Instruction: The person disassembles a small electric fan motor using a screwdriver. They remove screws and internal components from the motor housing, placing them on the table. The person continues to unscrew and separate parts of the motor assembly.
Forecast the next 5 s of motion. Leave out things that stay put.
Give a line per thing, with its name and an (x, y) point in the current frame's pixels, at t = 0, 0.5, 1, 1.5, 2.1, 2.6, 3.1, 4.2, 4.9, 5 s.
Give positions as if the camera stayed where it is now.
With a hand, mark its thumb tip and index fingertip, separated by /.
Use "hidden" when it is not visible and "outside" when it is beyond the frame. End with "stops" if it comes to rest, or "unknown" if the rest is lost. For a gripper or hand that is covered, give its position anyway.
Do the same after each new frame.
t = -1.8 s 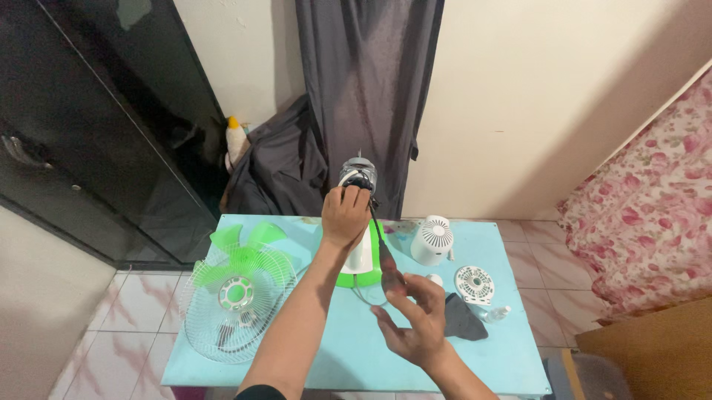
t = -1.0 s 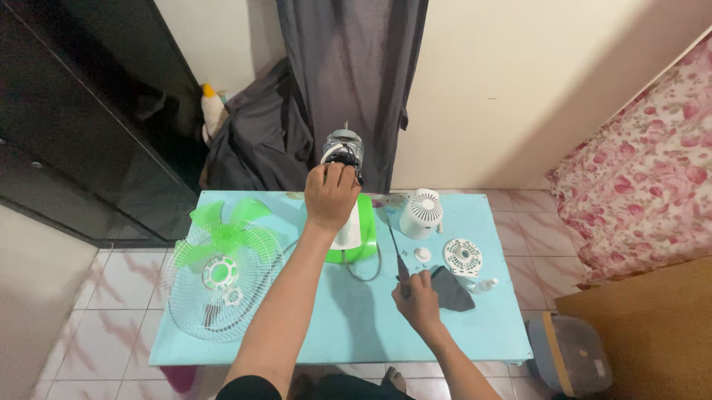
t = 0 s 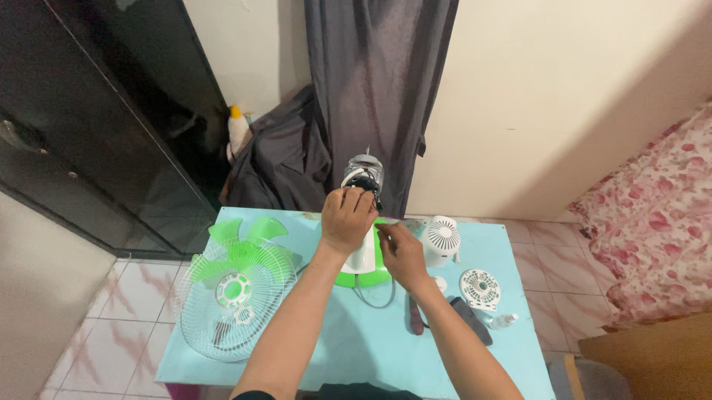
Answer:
left hand: (372, 204)/(371, 194) (369, 204)/(369, 193) (363, 209)/(369, 196) (361, 214)/(367, 197) (367, 249)/(368, 232) (413, 313)/(410, 312) (423, 312)/(420, 308) (421, 309)/(421, 300) (421, 302)/(421, 294) (421, 301)/(423, 295)
right hand: (383, 238)/(381, 230) (378, 215)/(379, 202) (376, 198)/(371, 203) (378, 202)/(375, 208) (416, 260)/(415, 262) (432, 311)/(435, 310) stops

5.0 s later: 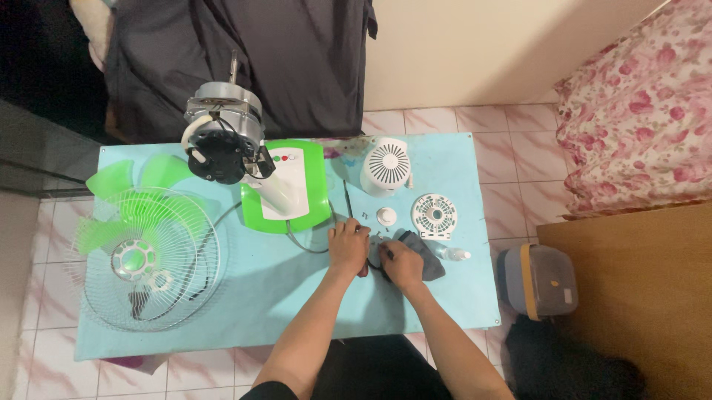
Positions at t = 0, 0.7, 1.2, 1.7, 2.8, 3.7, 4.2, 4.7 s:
screwdriver with dark red handle: (352, 219) (352, 219) (352, 219) (352, 219) (352, 219) (354, 230) (332, 249) (307, 261)
silver fan motor: (225, 113) (225, 113) (225, 113) (225, 113) (225, 113) (225, 113) (229, 102) (234, 101)
left hand: (366, 240)/(368, 232) (363, 230)/(368, 220) (365, 231)/(373, 222) (369, 227)/(372, 225) (363, 250)/(367, 243) (285, 239)/(281, 227) (210, 179)/(162, 143) (222, 177)/(186, 140)
right hand: (382, 249)/(384, 246) (372, 260)/(369, 251) (374, 262)/(368, 247) (382, 257)/(383, 254) (386, 255)/(384, 250) (349, 266)/(358, 257) (339, 309)/(353, 290) (320, 324)/(331, 307)

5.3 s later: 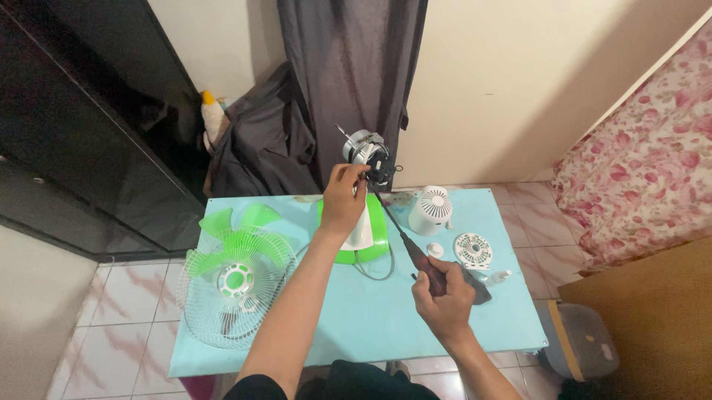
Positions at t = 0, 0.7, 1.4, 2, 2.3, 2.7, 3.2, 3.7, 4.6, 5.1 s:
screwdriver with dark red handle: (406, 241) (410, 237) (403, 241) (403, 238) (400, 238) (401, 239) (403, 239) (407, 239) (393, 240) (386, 238)
left hand: (363, 182)/(367, 167) (362, 183)/(364, 168) (359, 183)/(360, 168) (359, 185)/(359, 169) (357, 184)/(352, 169) (357, 184)/(350, 168) stops
right hand: (421, 273)/(432, 260) (427, 265)/(433, 255) (409, 272)/(420, 254) (418, 275)/(421, 249) (412, 272)/(419, 249) (411, 274)/(417, 252) (409, 267)/(437, 240) (411, 274)/(444, 244) (411, 271)/(403, 263) (402, 279)/(409, 277)

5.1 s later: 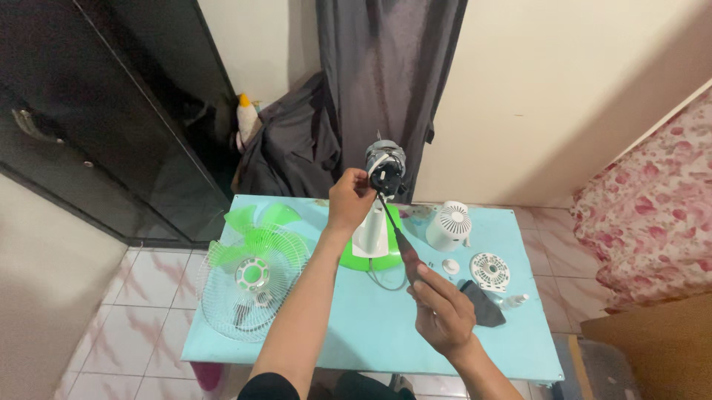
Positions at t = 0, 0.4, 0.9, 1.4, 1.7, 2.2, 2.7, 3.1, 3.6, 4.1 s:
screwdriver with dark red handle: (400, 239) (393, 237) (396, 239) (396, 238) (396, 241) (404, 241) (408, 242) (425, 260) (386, 300) (384, 300)
right hand: (413, 285)/(420, 283) (413, 290)/(413, 288) (409, 288)/(407, 292) (418, 288)/(415, 283) (408, 294)/(413, 279) (425, 281)/(440, 269) (424, 283)/(431, 267) (444, 297)/(459, 291) (405, 317)/(405, 313) (387, 286)/(393, 280)

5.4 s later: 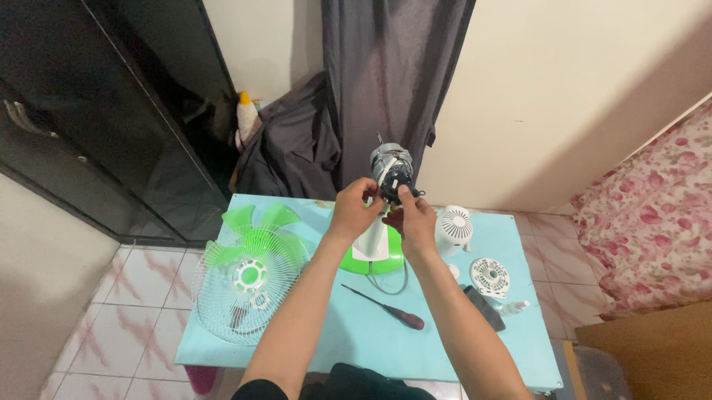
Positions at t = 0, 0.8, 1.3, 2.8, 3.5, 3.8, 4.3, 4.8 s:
black plastic gearbox: (397, 186) (398, 189) (398, 189) (401, 198) (412, 209) (435, 231) (476, 274) (477, 282)
left hand: (381, 196)/(376, 189) (381, 198)/(377, 190) (381, 198)/(380, 190) (376, 200)/(382, 193) (380, 200)/(379, 192) (396, 231)/(392, 225) (434, 290)/(431, 288) (433, 299)/(430, 298)
right hand: (405, 188)/(401, 201) (405, 191)/(398, 194) (405, 192)/(408, 201) (411, 200)/(409, 198) (423, 209)/(417, 207) (445, 232)/(441, 231) (481, 278)/(482, 283) (484, 286)/(485, 292)

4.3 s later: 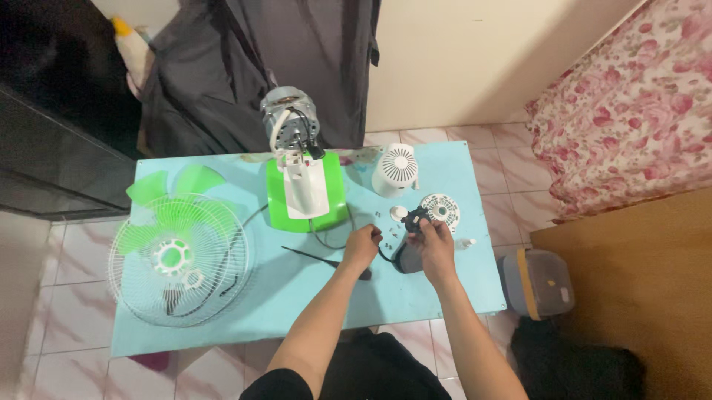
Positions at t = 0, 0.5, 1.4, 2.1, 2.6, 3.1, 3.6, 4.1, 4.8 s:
black plastic gearbox: (417, 220) (421, 227) (378, 224) (328, 222) (318, 217) (319, 213) (326, 214) (331, 226) (323, 233)
left hand: (381, 235)/(379, 233) (384, 241)/(381, 240) (388, 237)/(379, 218) (328, 241)/(321, 218) (309, 231)/(309, 210) (307, 228)/(310, 204) (319, 234)/(317, 212) (330, 255)/(321, 216) (322, 258)/(314, 223)
right hand: (426, 220)/(427, 225) (432, 226)/(433, 232) (401, 240)/(396, 231) (346, 246)/(351, 235) (340, 244)/(347, 230) (337, 244)/(335, 241) (356, 238)/(361, 226) (358, 224)/(349, 255) (348, 229)/(339, 256)

